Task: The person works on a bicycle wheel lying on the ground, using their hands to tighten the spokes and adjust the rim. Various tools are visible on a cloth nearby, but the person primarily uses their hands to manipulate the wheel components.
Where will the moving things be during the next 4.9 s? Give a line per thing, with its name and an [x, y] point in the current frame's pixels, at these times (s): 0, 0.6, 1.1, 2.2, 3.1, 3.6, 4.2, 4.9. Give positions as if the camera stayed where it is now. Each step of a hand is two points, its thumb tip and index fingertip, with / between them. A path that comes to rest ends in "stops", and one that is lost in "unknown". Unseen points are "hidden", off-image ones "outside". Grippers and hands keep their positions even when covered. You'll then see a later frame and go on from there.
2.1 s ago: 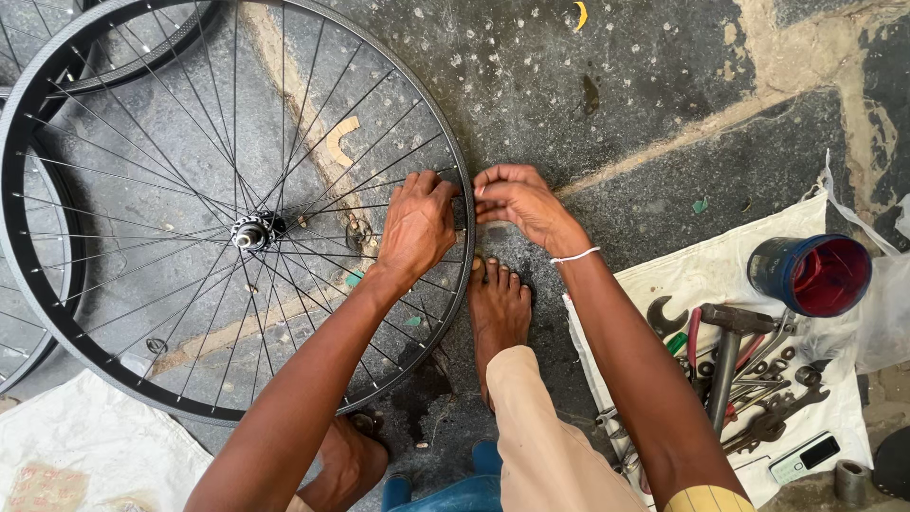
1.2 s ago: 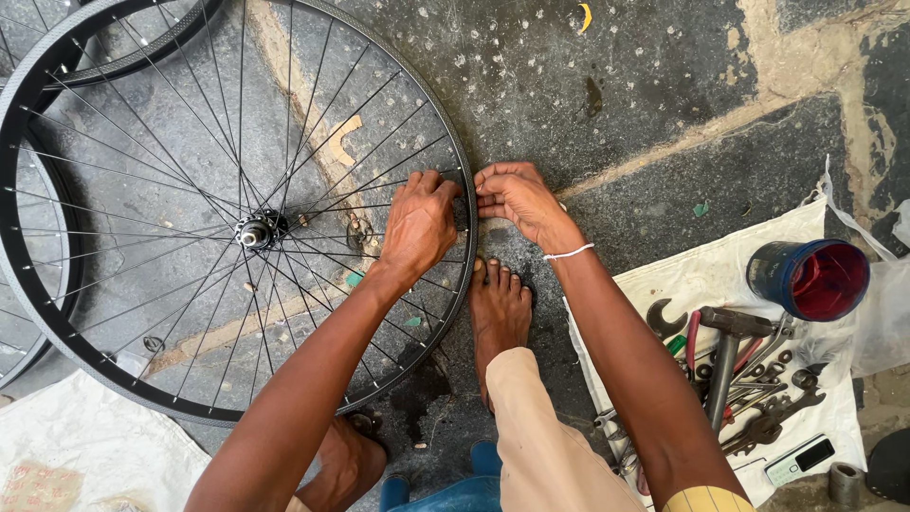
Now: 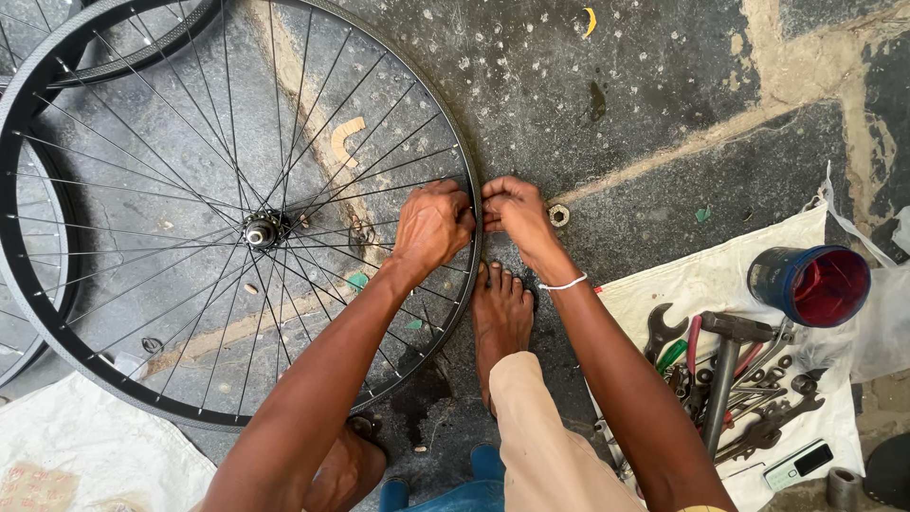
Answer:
left hand: [456, 213]/[457, 218] [458, 203]/[458, 197] [460, 196]/[460, 196] [460, 195]/[461, 188] [458, 199]/[460, 192] stops
right hand: [492, 204]/[481, 196] [486, 200]/[476, 195] [487, 199]/[473, 187] [476, 192]/[475, 185] [479, 197]/[473, 189] [486, 201]/[482, 193] stops

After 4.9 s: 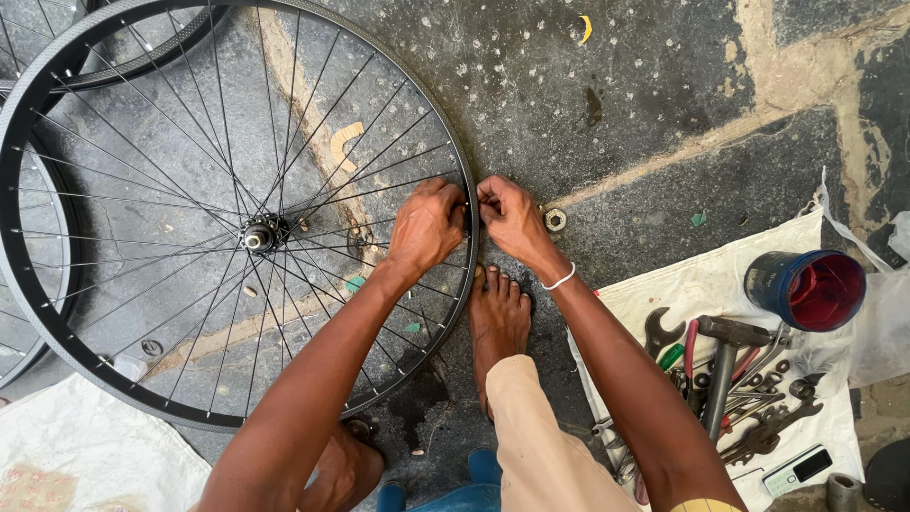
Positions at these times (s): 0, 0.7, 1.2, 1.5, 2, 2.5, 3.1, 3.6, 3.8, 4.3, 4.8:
black spoked bicycle wheel: [259, 236] [256, 237] [256, 233] [259, 231] [258, 229] [258, 215] [262, 223] stops
left hand: [454, 209]/[459, 203] [451, 208]/[449, 190] [117, 366]/[93, 393] [137, 397]/[179, 396] [136, 394]/[173, 398] [232, 299]/[167, 308] [465, 221]/[463, 217] [456, 208]/[460, 200] stops
right hand: [482, 209]/[477, 203] [506, 197]/[504, 192] [518, 201]/[518, 196] [483, 217]/[479, 232] [471, 235]/[475, 231] [481, 219]/[480, 216] [485, 222]/[480, 218] [487, 202]/[483, 210] [478, 201]/[477, 208] [488, 193]/[483, 208] [482, 201]/[478, 199]

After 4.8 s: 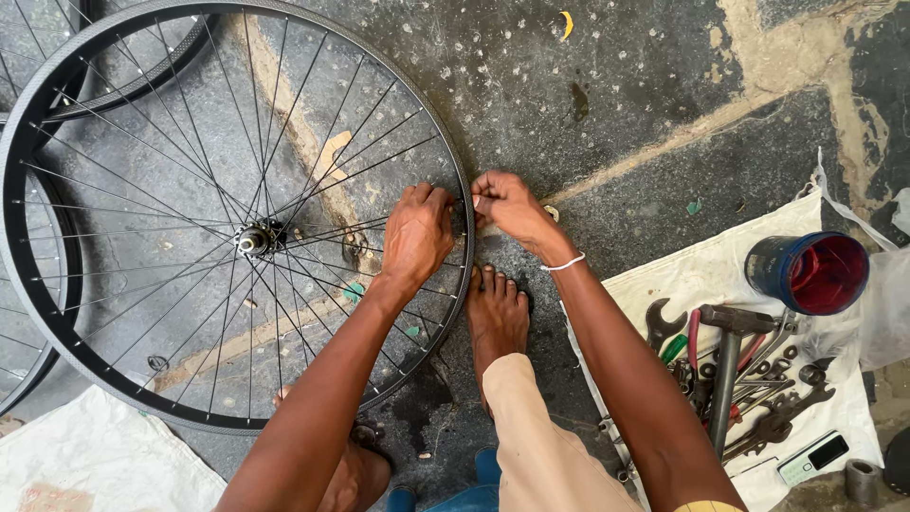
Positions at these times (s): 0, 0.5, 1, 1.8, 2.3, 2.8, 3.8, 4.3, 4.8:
round metal spoke key: [550, 213] [550, 213] [545, 214] [573, 229] stops
right hand: [474, 202]/[470, 200] [489, 196]/[481, 172] [538, 227]/[533, 216] [475, 206]/[470, 201] [481, 192]/[481, 208] [483, 199]/[477, 197] [482, 216]/[474, 213] stops

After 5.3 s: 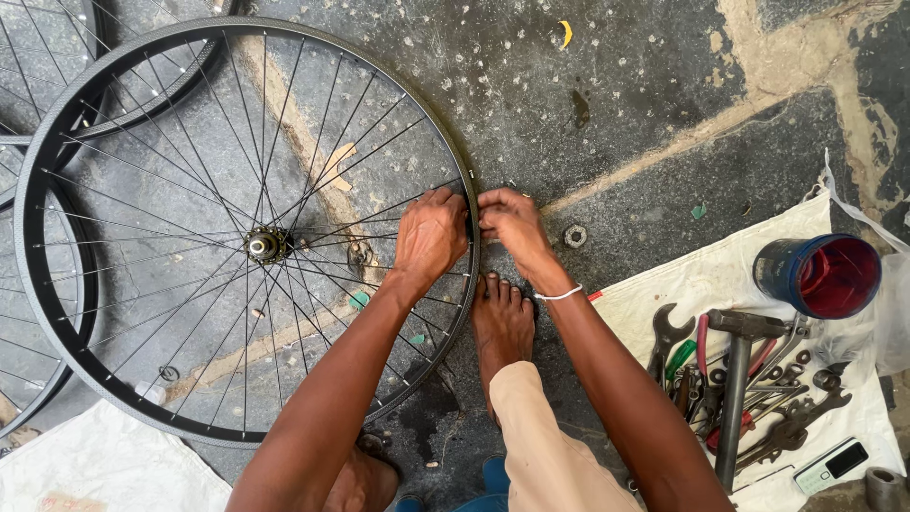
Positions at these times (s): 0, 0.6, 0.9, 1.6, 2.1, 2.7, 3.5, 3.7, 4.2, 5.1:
left hand: [457, 215]/[457, 211] [459, 215]/[457, 212] [459, 222]/[455, 220] [459, 225]/[457, 221] [452, 225]/[457, 218] [460, 221]/[460, 214] [460, 213]/[459, 208] [455, 216]/[455, 196] [461, 240]/[460, 231] [460, 222]/[457, 224]
right hand: [486, 219]/[476, 208] [485, 215]/[472, 207] [479, 216]/[473, 208] [482, 216]/[470, 211] [487, 216]/[474, 212] [489, 221]/[475, 212] [484, 212]/[483, 206] [490, 206]/[491, 202] [485, 234]/[479, 229] [487, 227]/[475, 220]

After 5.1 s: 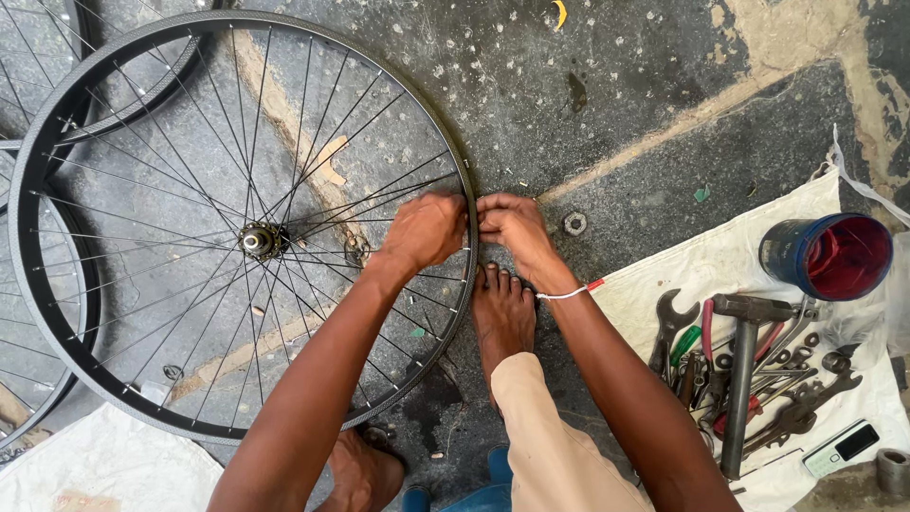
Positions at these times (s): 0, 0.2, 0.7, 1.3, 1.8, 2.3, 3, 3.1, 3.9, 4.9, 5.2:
left hand: [457, 215]/[455, 217] [456, 210]/[458, 200] [458, 202]/[453, 197] [458, 198]/[456, 196] [460, 202]/[452, 193] [461, 200]/[453, 196] [460, 207]/[455, 195] [457, 209]/[453, 192] [454, 211]/[454, 200] stops
right hand: [486, 218]/[473, 212] [483, 213]/[469, 199] [482, 205]/[470, 194] [481, 203]/[467, 193] [480, 204]/[469, 194] [480, 206]/[466, 194] [481, 208]/[468, 197] [483, 207]/[470, 197] stops

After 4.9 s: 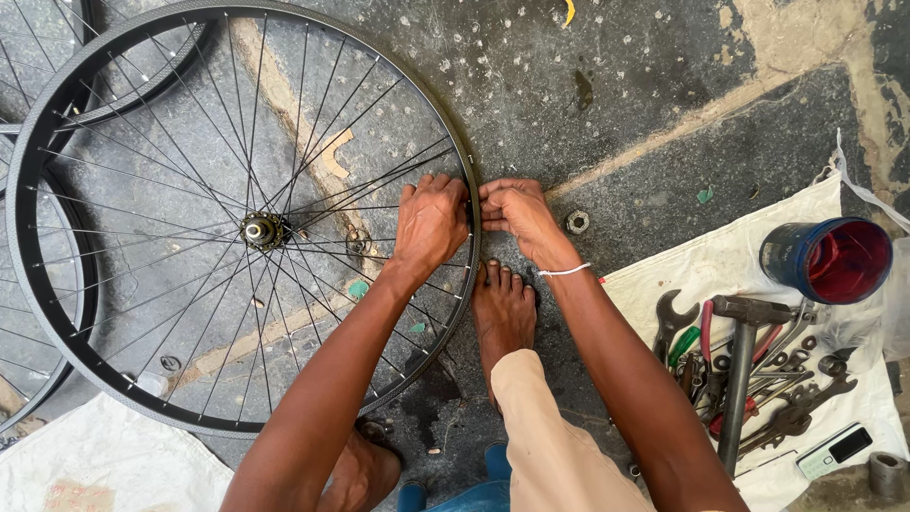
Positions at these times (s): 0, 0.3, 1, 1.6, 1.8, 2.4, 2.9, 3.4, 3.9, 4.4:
left hand: [455, 207]/[459, 202] [460, 207]/[459, 201] [457, 201]/[458, 191] [464, 231]/[463, 229] [461, 228]/[461, 213] [456, 228]/[455, 227] [452, 221]/[454, 203] [455, 205]/[456, 201] [459, 197]/[456, 187] [452, 196]/[455, 186]
right hand: [489, 202]/[480, 197] [490, 207]/[476, 199] [487, 206]/[475, 196] [489, 227]/[480, 223] [489, 227]/[480, 222] [487, 232]/[477, 226] [486, 213]/[475, 205] [484, 207]/[472, 199] [504, 207]/[497, 188] [524, 202]/[520, 187]

